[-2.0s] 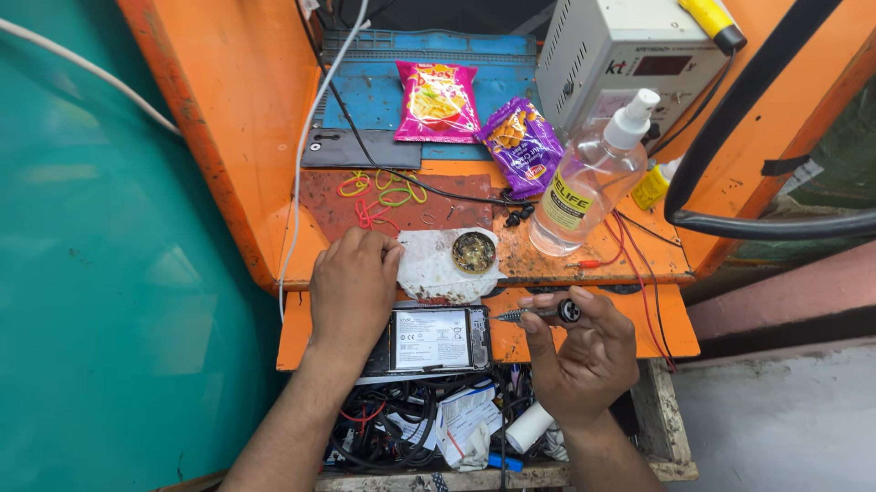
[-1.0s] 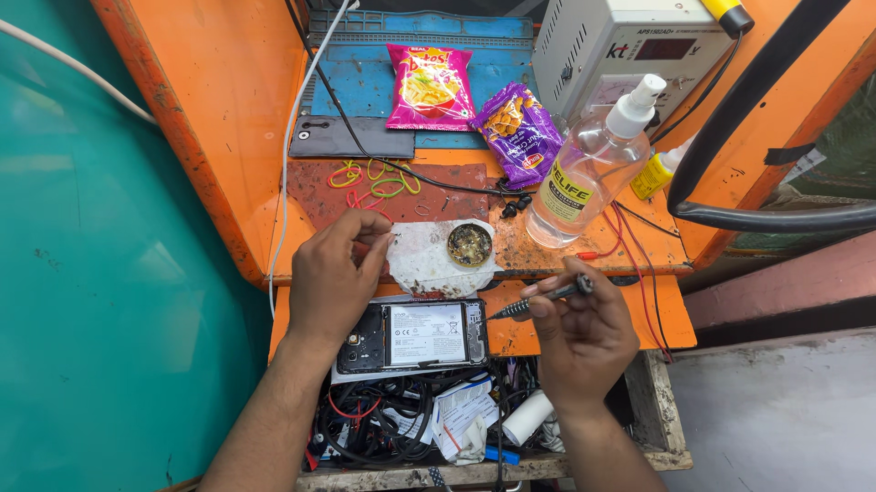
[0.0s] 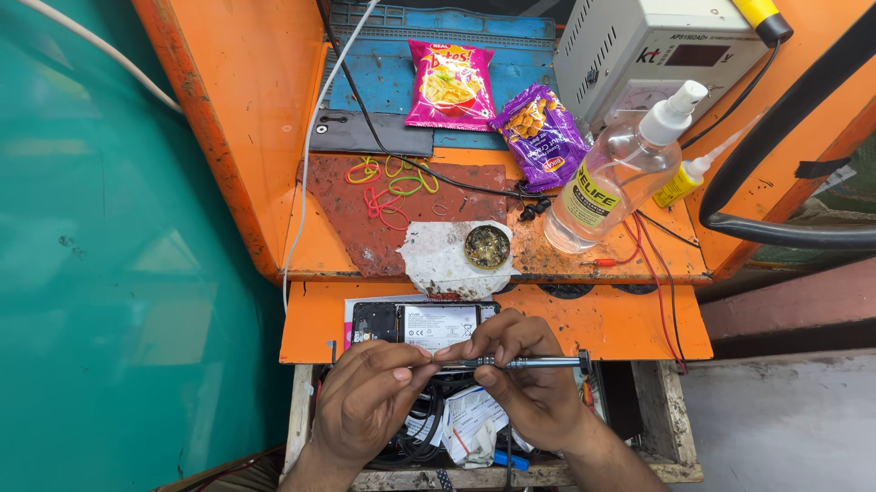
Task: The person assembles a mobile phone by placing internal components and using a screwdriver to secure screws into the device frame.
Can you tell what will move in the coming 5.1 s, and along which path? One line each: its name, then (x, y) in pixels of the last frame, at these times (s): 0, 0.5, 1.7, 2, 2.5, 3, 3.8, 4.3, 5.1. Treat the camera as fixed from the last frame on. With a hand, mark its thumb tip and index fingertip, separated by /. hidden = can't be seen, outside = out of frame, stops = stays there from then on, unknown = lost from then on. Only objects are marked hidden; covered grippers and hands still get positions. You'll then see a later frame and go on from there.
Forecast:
precision screwdriver: (520, 362) (515, 369) (546, 304) (537, 312) (520, 286) (520, 298) (517, 302) (564, 299) (571, 312)
left hand: (433, 368)/(396, 372) (439, 369)/(415, 368) (460, 368)/(431, 305) (460, 368)/(431, 305) (462, 369)/(432, 308) (462, 369)/(432, 313) (463, 368)/(433, 310) (436, 312)/(418, 303) (418, 211)/(409, 209)
right hand: (480, 372)/(500, 358) (466, 376)/(488, 366) (507, 314)/(519, 308) (501, 315)/(514, 308) (490, 304)/(547, 257) (541, 300)/(554, 280) (525, 307)/(543, 289) (542, 303)/(590, 271) (551, 311)/(585, 302)

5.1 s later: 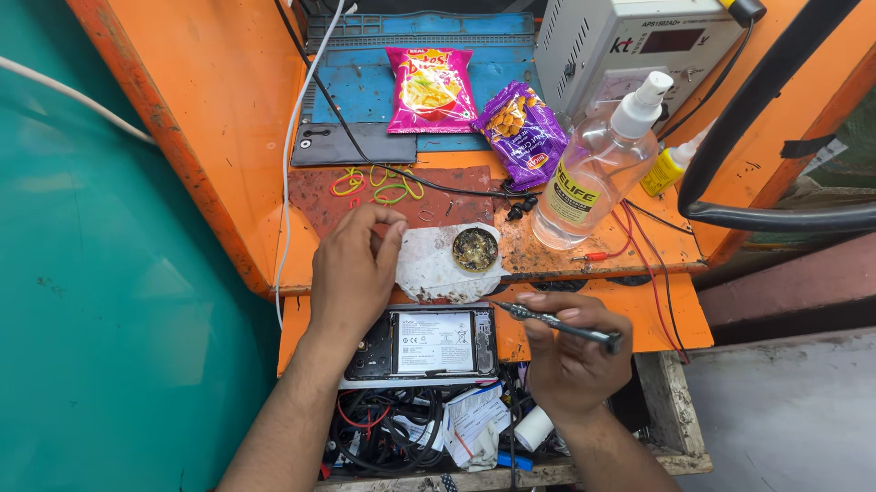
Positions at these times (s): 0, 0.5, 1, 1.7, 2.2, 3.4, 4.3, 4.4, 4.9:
precision screwdriver: (556, 323) (491, 344) (459, 398) (462, 400) (450, 419) (445, 366) (378, 367) (380, 358) (350, 380)
left hand: (402, 225)/(394, 223) (404, 377)/(380, 370) (394, 424)/(377, 415) (396, 433)/(381, 421) (395, 435)/(387, 429) (403, 393)/(368, 367) (377, 390)/(318, 350) (374, 386)/(313, 342) (370, 408)/(319, 354)
right hand: (537, 322)/(570, 312) (461, 359)/(482, 319) (431, 418)/(445, 396) (435, 423)/(451, 398) (417, 435)/(431, 414) (418, 377)/(420, 364) (386, 366)/(388, 333) (374, 351)/(388, 328) (338, 383)/(343, 354)

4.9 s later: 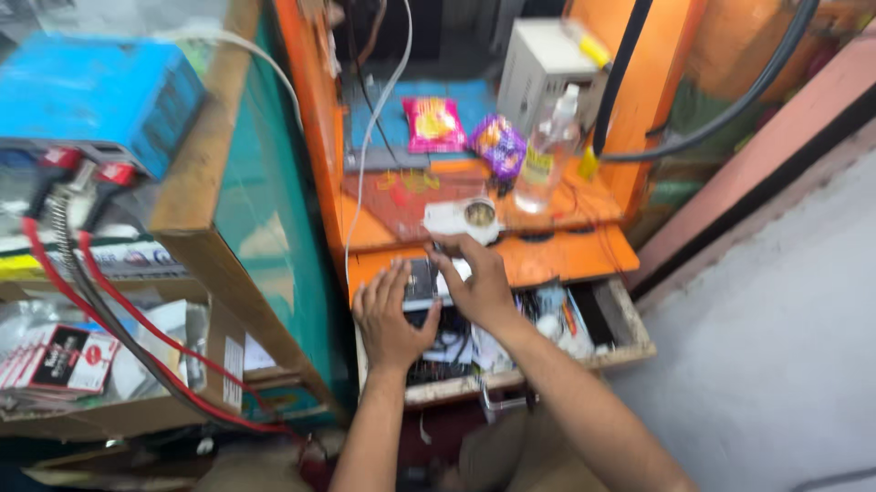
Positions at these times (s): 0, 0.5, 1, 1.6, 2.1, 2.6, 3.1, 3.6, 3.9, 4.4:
precision screwdriver: (438, 254) (437, 257) (510, 211) (483, 186) (511, 218) (528, 346) (542, 329) (512, 345) stops
left hand: (438, 302)/(406, 262) (433, 310)/(399, 268) (426, 301)/(396, 261) (433, 279)/(408, 246) (423, 236)/(415, 220) (459, 188)/(452, 187) (444, 195)/(437, 199) (451, 375)/(439, 367) (448, 372)/(437, 365) (455, 374)/(446, 370)
right hand: (431, 257)/(434, 238) (425, 272)/(434, 236) (484, 218)/(509, 194) (477, 190)/(480, 182) (507, 227)/(510, 215) (524, 340)/(535, 333) (542, 326)/(542, 320) (497, 350)/(512, 336) stops

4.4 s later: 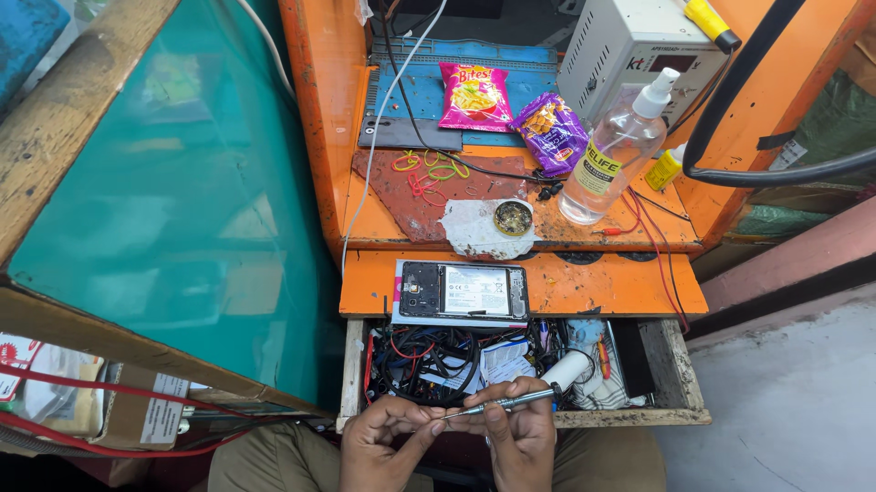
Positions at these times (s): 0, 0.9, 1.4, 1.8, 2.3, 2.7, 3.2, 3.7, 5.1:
precision screwdriver: (504, 403) (507, 355) (465, 230) (451, 219) (434, 221) (441, 227) (440, 225) (438, 223) (482, 220)
left hand: (434, 424)/(423, 420) (442, 370)/(414, 328) (426, 325)/(392, 288) (420, 323)/(395, 289) (424, 325)/(404, 288) (424, 327)/(406, 289) (424, 328)/(406, 290) (424, 327)/(406, 290) (424, 331)/(407, 301)
right hand: (492, 405)/(507, 389) (479, 358)/(491, 347) (447, 242)/(454, 237) (433, 240)/(458, 188) (434, 219)/(439, 193) (433, 217)/(439, 194) (434, 221)/(444, 201) (432, 228)/(443, 202) (457, 233)/(462, 197)

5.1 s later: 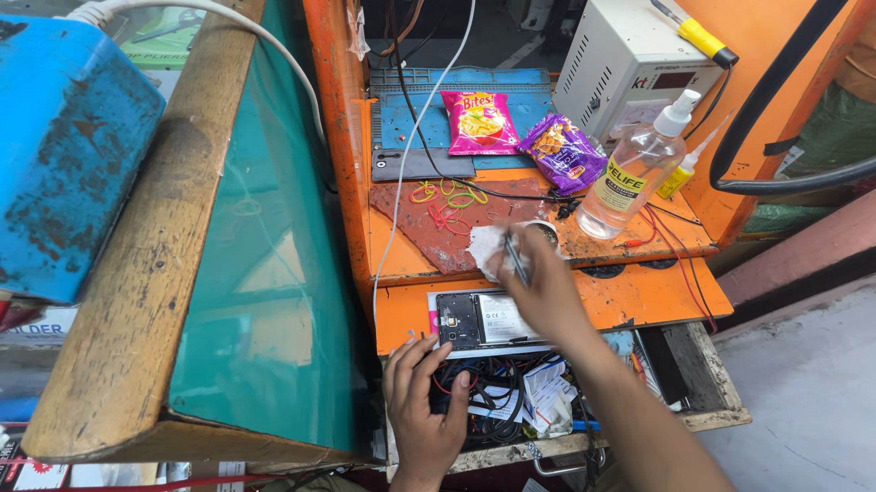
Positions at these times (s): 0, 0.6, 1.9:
precision screwdriver: (515, 257) (509, 412) (534, 428)
left hand: (467, 377)/(446, 348) (462, 402)/(459, 390) (480, 410)/(477, 399)
right hand: (490, 272)/(492, 235) (486, 422)/(481, 370) (509, 429)/(519, 417)

